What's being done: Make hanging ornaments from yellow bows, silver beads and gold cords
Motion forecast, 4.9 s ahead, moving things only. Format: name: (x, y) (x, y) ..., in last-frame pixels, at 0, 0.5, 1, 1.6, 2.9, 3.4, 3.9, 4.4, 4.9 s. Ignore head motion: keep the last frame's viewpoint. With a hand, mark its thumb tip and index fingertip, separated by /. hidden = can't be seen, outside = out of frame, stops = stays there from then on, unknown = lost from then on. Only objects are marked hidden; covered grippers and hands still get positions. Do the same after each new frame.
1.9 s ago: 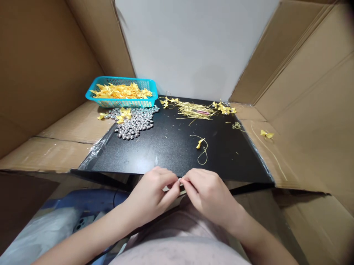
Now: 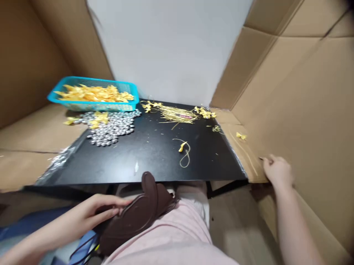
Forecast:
brown leather pouch: (138, 215) (137, 217) (130, 222) (103, 228) (10, 253) hidden hidden hidden (55, 208)
yellow ribbon bow: (183, 146) (183, 146) (183, 146) (183, 146) (183, 146) (183, 146) (183, 146) (177, 153) (172, 162)
gold cord with needle: (185, 158) (185, 158) (185, 158) (185, 158) (185, 158) (185, 158) (184, 159) (181, 140) (183, 140)
left hand: (118, 210)/(126, 202) (135, 197)/(147, 198) (133, 205)/(139, 197) (113, 232)/(123, 205) (22, 258)/(12, 258) unknown
right hand: (265, 159)/(265, 157) (178, 213)/(163, 203) (169, 214)/(159, 200) (141, 207)/(136, 203) (149, 204)/(144, 203) (178, 207)/(161, 217) (188, 152)/(188, 152) (180, 152)/(179, 156) (178, 161)/(175, 165)

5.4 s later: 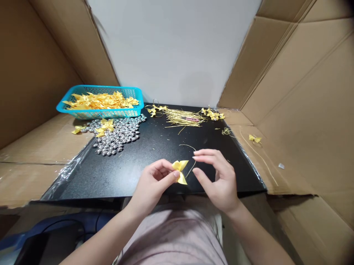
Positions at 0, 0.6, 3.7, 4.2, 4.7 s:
yellow ribbon bow: (180, 171) (180, 169) (160, 154) (167, 146) (177, 138)
gold cord with needle: (194, 161) (195, 151) (217, 179) (189, 163) (192, 157)
left hand: (182, 173)/(175, 176) (181, 170)/(176, 174) (162, 157)/(160, 157) (164, 146)/(165, 149) (172, 138)/(177, 138)
right hand: (191, 171)/(189, 166) (194, 173)/(193, 177) (277, 185)/(258, 185) (208, 149)/(205, 151) (188, 120)/(189, 120)

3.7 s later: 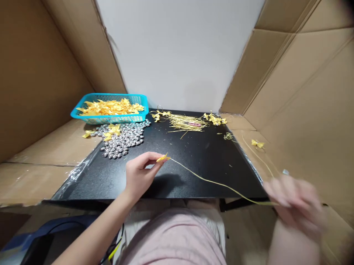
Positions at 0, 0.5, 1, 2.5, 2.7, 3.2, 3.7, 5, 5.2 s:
yellow ribbon bow: (163, 158) (170, 151) (180, 142) (179, 129) (179, 129) (179, 127) (176, 124) (143, 119) (147, 125)
gold cord with needle: (218, 184) (191, 168) (194, 162) (188, 135) (188, 135) (187, 132) (188, 137) (181, 133) (187, 136)
pink craft knife: (193, 124) (193, 124) (192, 120) (180, 112) (181, 114) (182, 117) (190, 119) (194, 124) (194, 124)
left hand: (165, 161)/(163, 161) (167, 150)/(167, 153) (175, 143)/(180, 143) (174, 129)/(177, 129) (174, 129)/(177, 129) (174, 126)/(176, 128) (175, 125)/(175, 126) (147, 123)/(142, 122) (152, 128)/(144, 129)
right hand: (279, 192)/(261, 192) (210, 154)/(207, 156) (191, 125)/(192, 126) (184, 125)/(186, 132) (184, 125)/(186, 132) (184, 125)/(187, 132) (191, 122)/(191, 124) (220, 147)/(217, 150) (224, 148)/(224, 151)

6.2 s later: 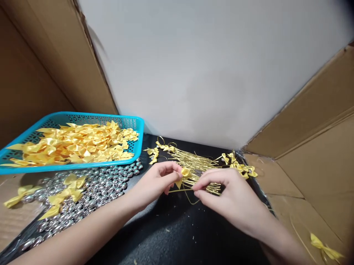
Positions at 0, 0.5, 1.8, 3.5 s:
yellow ribbon bow: (183, 176) (178, 174) (180, 180) (159, 203)
gold cord with needle: (191, 200) (186, 183) (185, 191) (175, 195)
left hand: (185, 175)/(182, 177) (178, 174)/(177, 174) (181, 182)/(172, 186) (157, 203)/(154, 203)
right hand: (200, 193)/(193, 199) (193, 178)/(192, 191) (195, 187)/(192, 195) (194, 180)/(192, 182)

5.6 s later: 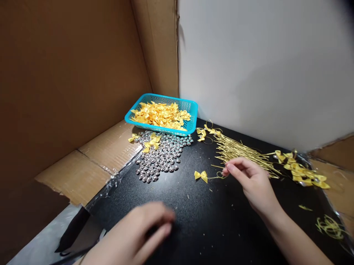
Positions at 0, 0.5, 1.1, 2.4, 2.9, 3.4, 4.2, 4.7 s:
yellow ribbon bow: (201, 176) (201, 176) (201, 176) (201, 176) (201, 176) (231, 162) (260, 148) (233, 162)
gold cord with needle: (218, 175) (221, 192) (238, 175) (226, 167) (235, 165) (294, 111) (332, 72) (322, 88)
silver bead: hidden (176, 166) (237, 141) (229, 156) (230, 157) (292, 151) hidden hidden
right hand: (226, 164)/(226, 168) (220, 169)/(220, 174) (250, 154)/(246, 159) (231, 160)/(231, 166) (249, 148)/(246, 144) (318, 79)/(305, 78) unknown

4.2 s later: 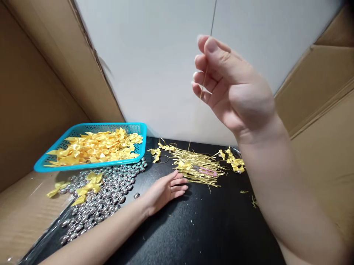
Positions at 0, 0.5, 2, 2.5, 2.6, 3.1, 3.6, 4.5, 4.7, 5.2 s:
yellow ribbon bow: (185, 167) (186, 177) (184, 184) (189, 186) (193, 185) (190, 190) (194, 194) (192, 184) (193, 188) (195, 184)
gold cord with needle: (199, 107) (203, 115) (236, 145) (241, 145) (240, 144) (222, 139) (223, 136) (236, 147) (231, 141) (217, 122)
silver bead: hidden hidden (187, 183) (191, 182) (190, 184) (188, 195) (192, 198) hidden hidden hidden
left hand: (180, 170)/(183, 177) (188, 177)/(189, 176) (187, 184)/(185, 182) (186, 181)/(189, 183) (190, 185)/(189, 184) (193, 196)/(190, 192) (196, 192)/(197, 196) (188, 182)/(190, 184) (189, 183)/(191, 190) (189, 182)/(190, 188)
right hand: (207, 38)/(187, 44) (207, 60)/(192, 62) unknown

